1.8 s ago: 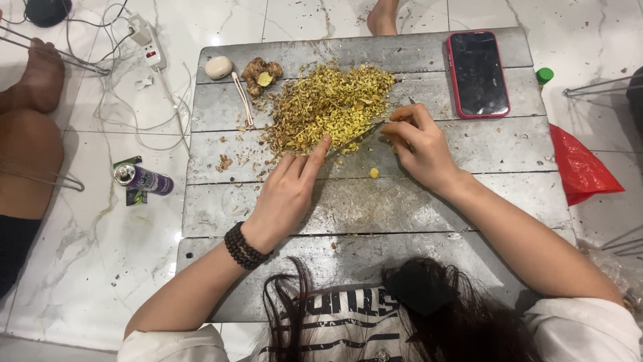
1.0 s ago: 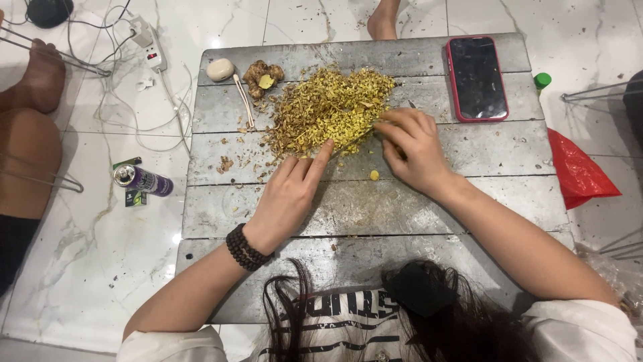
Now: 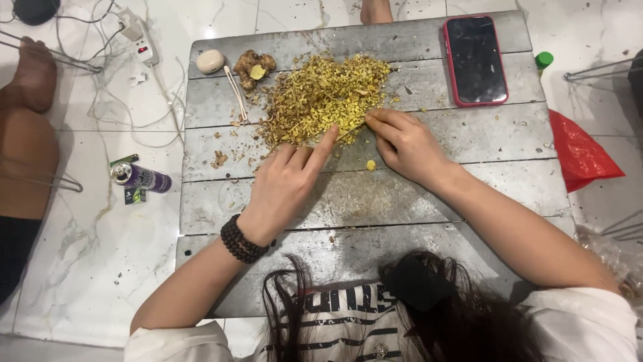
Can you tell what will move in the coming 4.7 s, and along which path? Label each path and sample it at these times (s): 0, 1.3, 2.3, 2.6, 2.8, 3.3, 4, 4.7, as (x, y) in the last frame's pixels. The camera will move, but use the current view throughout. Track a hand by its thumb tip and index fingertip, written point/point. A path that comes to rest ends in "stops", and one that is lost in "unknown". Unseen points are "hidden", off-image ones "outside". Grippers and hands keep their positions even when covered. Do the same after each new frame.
small knife with yellow handle: (342, 137) (328, 136) (324, 130) (321, 122) (327, 131) (334, 135) (337, 140) (351, 139)
left hand: (299, 167)/(337, 131) (300, 150)/(316, 113) (295, 140)/(306, 108) (294, 133)/(304, 102) (302, 146)/(310, 112) (304, 159)/(325, 122) (299, 170)/(329, 129) (326, 180)/(345, 149)
right hand: (379, 134)/(366, 123) (377, 136)/(365, 121) (376, 135)/(366, 117) (365, 138)/(361, 109) (367, 136)/(362, 115) (377, 132)/(365, 122) (383, 132)/(366, 119) (387, 130)/(368, 118)

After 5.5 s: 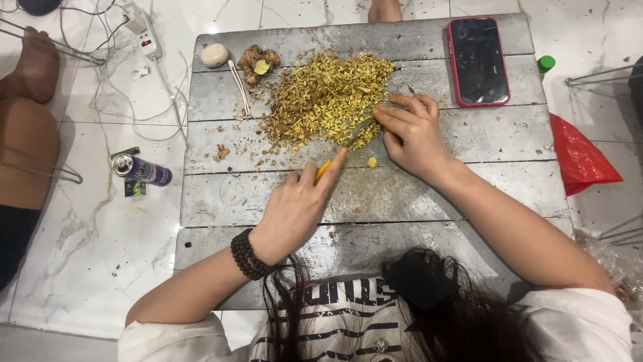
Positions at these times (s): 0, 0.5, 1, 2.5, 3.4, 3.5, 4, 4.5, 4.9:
small knife with yellow handle: (348, 144) (353, 154) (353, 150) (346, 135) (326, 129) (326, 128) (328, 128) (328, 125) (327, 119)
left hand: (307, 191)/(342, 149) (324, 196)/(344, 169) (325, 198)/(344, 163) (303, 160)/(331, 137) (294, 137)/(306, 96) (294, 136)/(305, 99) (295, 136)/(302, 103) (295, 132)/(305, 99) (294, 122)/(305, 94)

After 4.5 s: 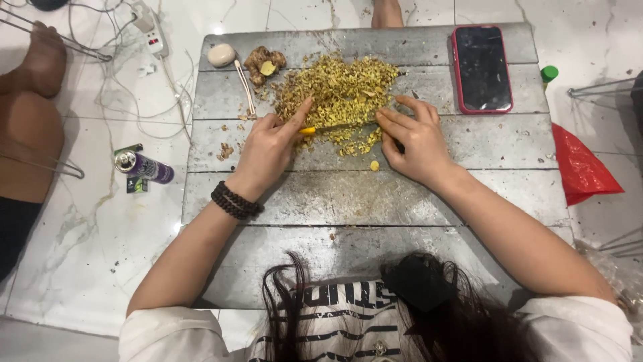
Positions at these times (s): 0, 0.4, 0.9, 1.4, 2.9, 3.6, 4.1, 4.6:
small knife with yellow handle: (332, 128) (330, 122) (325, 119) (324, 116) (324, 113) (323, 124) (328, 124) (320, 130)
left hand: (298, 134)/(309, 101) (297, 124)/(309, 97) (294, 119)/(304, 92) (294, 115)/(303, 88) (295, 110)/(301, 89) (299, 137)/(311, 101) (309, 143)/(314, 107) (282, 136)/(299, 107)
right hand: (386, 134)/(376, 117) (384, 136)/(375, 117) (385, 132)/(370, 114) (370, 141)/(368, 110) (363, 152)/(366, 115) (364, 150)/(369, 111) (371, 142)/(370, 112) (375, 140)/(376, 110)

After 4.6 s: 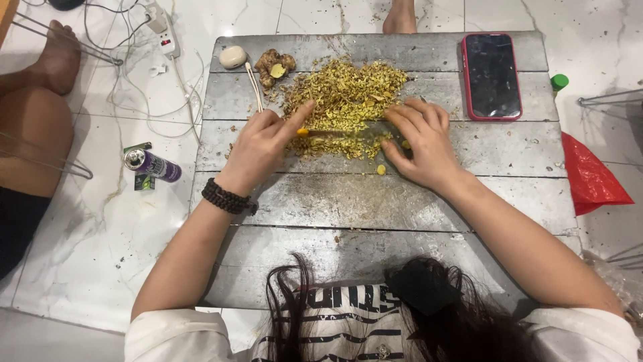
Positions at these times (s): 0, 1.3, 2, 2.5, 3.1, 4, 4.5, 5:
small knife with yellow handle: (328, 133) (318, 120) (332, 131) (349, 162) (349, 142) (359, 150) (363, 152) (352, 159)
left hand: (290, 137)/(308, 109) (279, 121)/(295, 113) (299, 142)/(310, 133) (330, 169)/(338, 142) (316, 155)/(333, 132) (334, 177)/(348, 158) (333, 184)/(354, 160) (314, 186)/(335, 170)
right hand: (382, 144)/(384, 114) (382, 143)/(379, 127) (390, 136)/(386, 124) (396, 149)/(399, 148) (395, 133)/(394, 128) (395, 135)/(394, 133) stops

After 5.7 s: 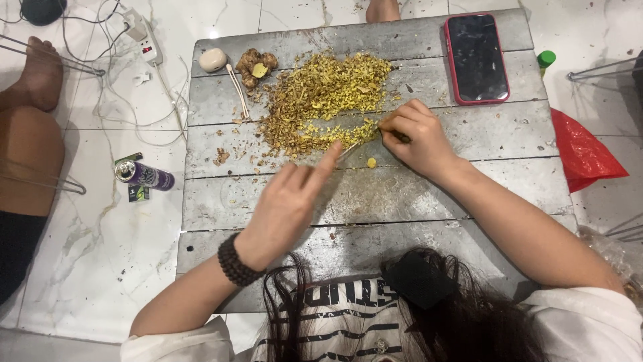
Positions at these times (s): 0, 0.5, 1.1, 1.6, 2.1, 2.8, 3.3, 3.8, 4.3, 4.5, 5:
small knife with yellow handle: (346, 151) (351, 148) (356, 148) (336, 143) (333, 140) (328, 136) (330, 131) (332, 129) (332, 128) (331, 128) (337, 131)
left hand: (311, 189)/(341, 147) (318, 195)/(345, 154) (323, 194)/(349, 162) (286, 167)/(324, 133) (291, 169)/(319, 132) (278, 154)/(312, 119) (282, 152)/(314, 120) (288, 145)/(318, 116) (290, 150)/(310, 115) (288, 148)/(313, 115) (284, 152)/(316, 123)
right hand: (383, 130)/(382, 130) (384, 129)/(381, 129) (385, 130)/(383, 130) (381, 130)/(380, 130) (381, 127)/(378, 129) (380, 126)/(376, 126) (379, 121)/(375, 123) (382, 115)/(378, 118) (399, 103)/(397, 91) (402, 105)/(408, 84) (404, 104)/(407, 91)

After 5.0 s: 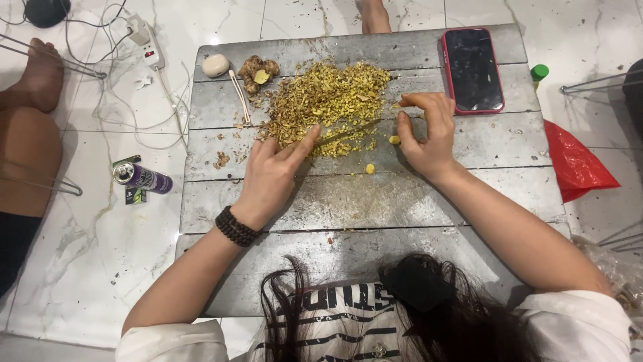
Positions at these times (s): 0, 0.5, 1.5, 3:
small knife with yellow handle: (336, 137) (330, 137) (316, 131) (308, 147)
left hand: (284, 156)/(316, 128) (284, 162)/(310, 124) (269, 154)/(296, 113) (283, 149)/(294, 106)
right hand: (402, 112)/(404, 99) (394, 115)/(395, 106) (390, 119)/(387, 113) (386, 126)/(381, 123)

